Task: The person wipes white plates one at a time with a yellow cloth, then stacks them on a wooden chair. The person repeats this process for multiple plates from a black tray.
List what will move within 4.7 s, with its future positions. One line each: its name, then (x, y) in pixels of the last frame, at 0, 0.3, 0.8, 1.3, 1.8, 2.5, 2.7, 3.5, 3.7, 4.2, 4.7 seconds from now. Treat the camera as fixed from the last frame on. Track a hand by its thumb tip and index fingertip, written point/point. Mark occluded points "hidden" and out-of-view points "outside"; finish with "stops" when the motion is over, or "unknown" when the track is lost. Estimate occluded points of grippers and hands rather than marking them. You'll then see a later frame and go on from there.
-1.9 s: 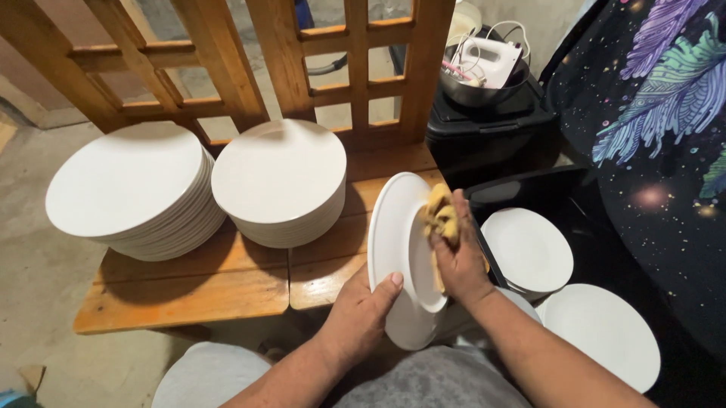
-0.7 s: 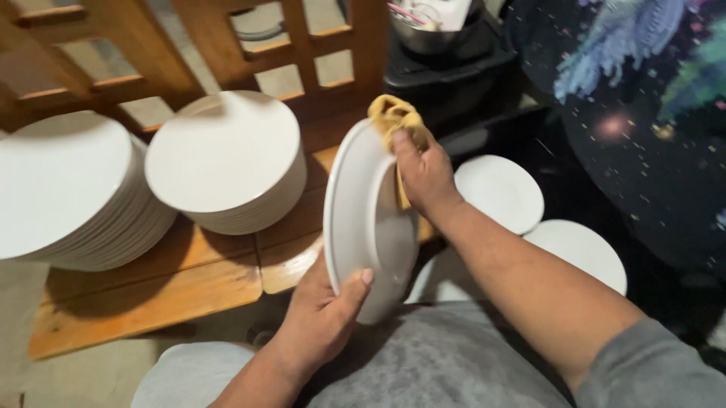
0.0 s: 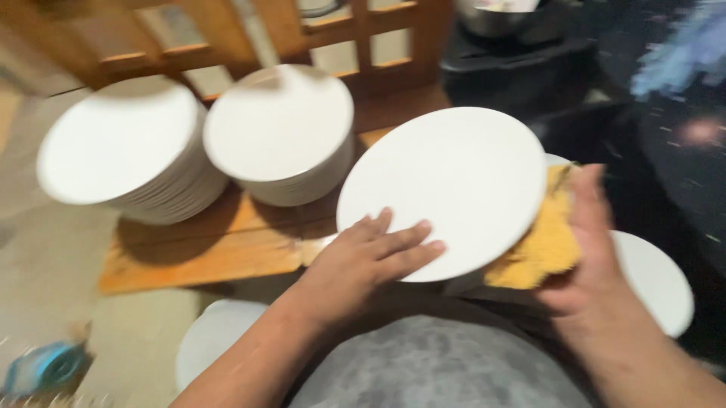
white plate: (442, 193) (422, 199) (335, 169) (284, 150) (276, 142) (282, 137) (275, 131) (259, 134) stops
white plate: (647, 281) (647, 281) (647, 281) (647, 281) (647, 281) (647, 281) (647, 281) (647, 281) (647, 281) (647, 281) (629, 283)
yellow cloth: (542, 241) (532, 232) (437, 201) (394, 227) (394, 224) (331, 192) (336, 189) (405, 226) (418, 222) (411, 233) (408, 231)
left hand: (391, 278)/(434, 248) (332, 239)/(293, 191) (265, 221)/(280, 205) (241, 197)/(248, 192) (230, 182)/(232, 173) (282, 199)/(269, 170) (280, 192)/(273, 169) (392, 225)/(383, 200) (397, 220)/(397, 217) (394, 239)/(385, 235) (389, 235)/(383, 231)
right hand: (544, 181)/(496, 177) (506, 198)/(485, 182) (435, 171)/(415, 189) (400, 205)/(382, 212) (397, 207)/(382, 213) (364, 222)/(330, 165) (362, 217)/(334, 163) (416, 211)/(399, 206) (446, 209)/(435, 201) (590, 289)/(579, 294) (609, 317)/(586, 316)

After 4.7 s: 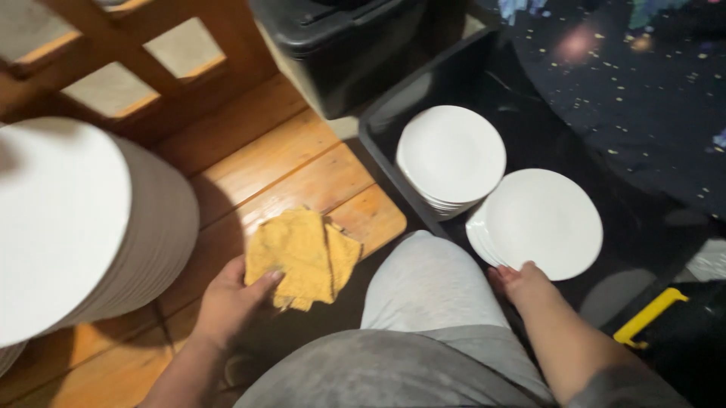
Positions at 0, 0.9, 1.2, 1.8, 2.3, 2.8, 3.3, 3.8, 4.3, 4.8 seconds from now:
white plate: (542, 224) (426, 133) (316, 198) (303, 220) (253, 241) (291, 222) (284, 230) (283, 225) (286, 217) (276, 225)
yellow cloth: (302, 257) (243, 297) (208, 346) (230, 334) (285, 297) (287, 239) (249, 223) (253, 254) (253, 261) (323, 189)
left hand: (277, 273)/(274, 266) (226, 304)/(229, 281) (172, 361)/(191, 321) (202, 343)/(220, 304) (234, 291)/(250, 236) (274, 304)/(219, 240) (272, 313)/(232, 260) (270, 311)/(245, 271) (268, 294)/(244, 256) (268, 301)/(231, 245)
right hand: (532, 261)/(513, 264) (472, 180)/(458, 176) (376, 220)/(370, 222) (358, 254)/(353, 266) (295, 285)/(302, 215) (306, 272)/(276, 223) (237, 256)/(223, 200) (242, 271)/(233, 227) (243, 283)/(230, 236) (323, 204)/(309, 161)

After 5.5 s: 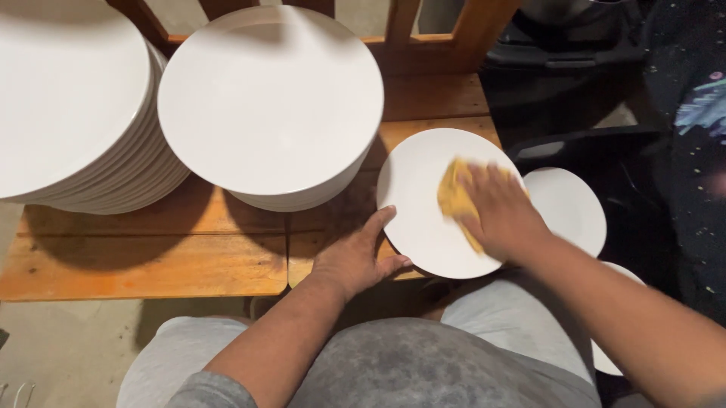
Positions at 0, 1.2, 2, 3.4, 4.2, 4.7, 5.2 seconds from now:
white plate: (451, 203) (488, 187) (490, 286) (599, 273) (471, 254) (350, 161) (291, 126)
yellow cloth: (465, 198) (598, 268) (481, 260) hidden (612, 258) (479, 279) (458, 281)
left hand: (406, 263)/(387, 210) (461, 239)/(491, 210) (451, 315)/(463, 282) outside/(620, 404) (333, 281)/(369, 247) (266, 226)/(282, 201) (234, 185)/(244, 171)
right hand: (457, 224)/(455, 185) (649, 269)/(595, 233) (464, 303)/(501, 209) (576, 265)/(522, 242) (588, 269)/(536, 227) (505, 269)/(450, 253) (480, 275)/(437, 258)

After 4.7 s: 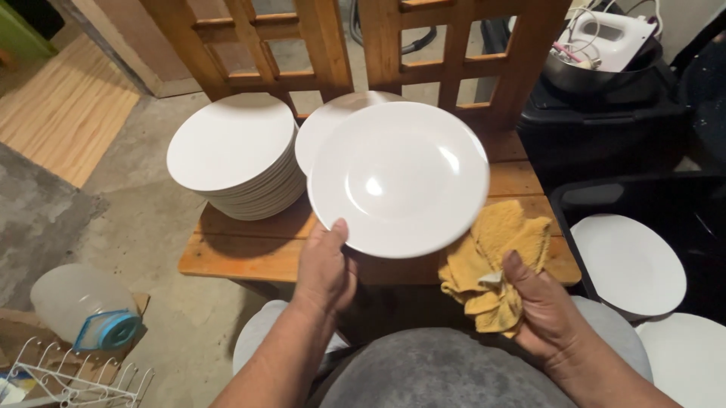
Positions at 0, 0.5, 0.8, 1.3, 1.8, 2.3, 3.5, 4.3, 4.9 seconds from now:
white plate: (398, 179) (360, 162) (359, 163) (358, 159) (359, 153) (359, 142) (342, 146) stops
white plate: (627, 264) (627, 264) (627, 264) (627, 264) (627, 264) (627, 264) (627, 264) (675, 225) (669, 210)
yellow cloth: (496, 262) (482, 268) (484, 270) (488, 270) (488, 271) (493, 272) (463, 262) (462, 266) (467, 256)
left hand: (340, 220)/(351, 206) (321, 199)/(327, 192) (321, 196)/(327, 191) (336, 193)/(325, 184) (363, 211)/(334, 189) (365, 200)/(339, 184) (447, 261)/(445, 250) (443, 265)/(441, 254) (448, 259)/(448, 247)
right hand: (513, 248)/(474, 245) (496, 258)/(467, 254) (497, 259)/(466, 254) (501, 260)/(475, 253) (502, 258)/(473, 255) (507, 262)/(479, 255) (642, 293)/(630, 296) (635, 304)/(615, 307) (667, 279)/(650, 277)

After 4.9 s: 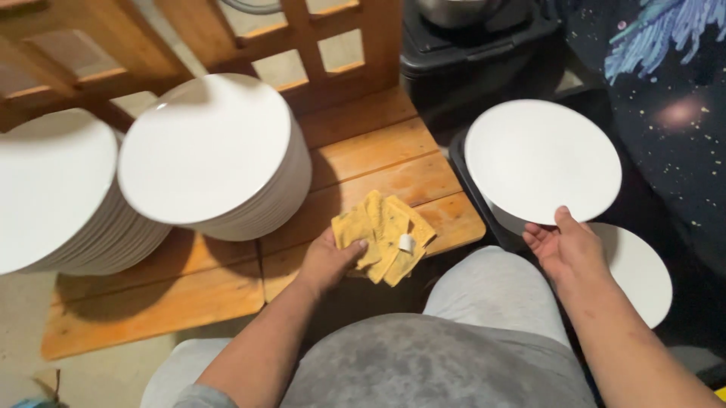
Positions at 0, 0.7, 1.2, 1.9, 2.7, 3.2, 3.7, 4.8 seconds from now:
white plate: (542, 162) (393, 208) (380, 217) (389, 207) (377, 209) stops
yellow cloth: (383, 236) (319, 273) (350, 266) (387, 214) (358, 244) (357, 249) (387, 254) (407, 174)
left hand: (364, 244)/(363, 230) (304, 272)/(305, 244) (337, 265)/(340, 232) (363, 268)/(327, 209) (359, 277)/(340, 229) (355, 266)/(346, 227) (358, 276)/(325, 212) (365, 276)/(323, 209)
right hand: (564, 210)/(550, 210) (437, 238)/(428, 243) (431, 262)/(426, 256) (392, 249)/(385, 199) (357, 280)/(340, 238) (352, 283)/(336, 243) (389, 290)/(369, 251) (391, 204)/(390, 162)

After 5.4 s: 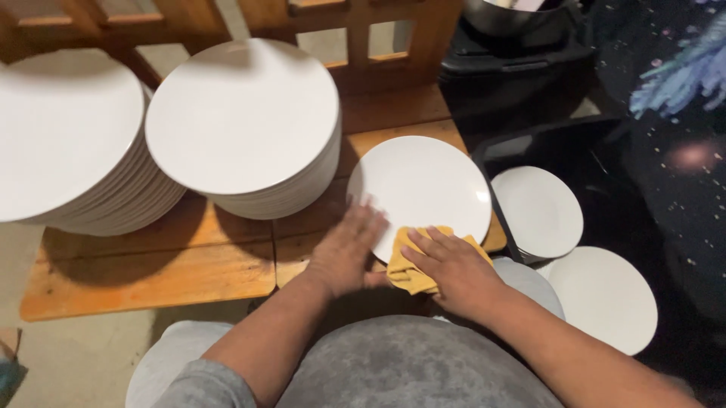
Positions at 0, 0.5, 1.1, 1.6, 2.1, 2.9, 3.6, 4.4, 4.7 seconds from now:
white plate: (420, 201) (423, 190) (442, 228) (429, 253) (447, 282) (456, 236) (317, 185) (248, 127) (243, 122)
yellow cloth: (427, 260) (546, 246) (447, 252) (451, 269) (433, 206) (585, 327) (434, 268) (407, 271) (407, 268)
left hand: (386, 281)/(383, 213) (410, 242)/(439, 213) (409, 241)/(422, 222) (396, 276)/(413, 249) (432, 326)/(447, 295) (375, 353)/(410, 331) (222, 247)/(231, 215) (191, 186)/(188, 166) (231, 191)/(152, 165)
right hand: (433, 294)/(403, 247) (585, 235)/(536, 211) (437, 293)/(444, 238) (446, 314)/(458, 246) (437, 252)/(451, 175) (594, 245)/(523, 219) (450, 216)/(393, 224) (427, 241)/(381, 254) (429, 238)/(386, 249)

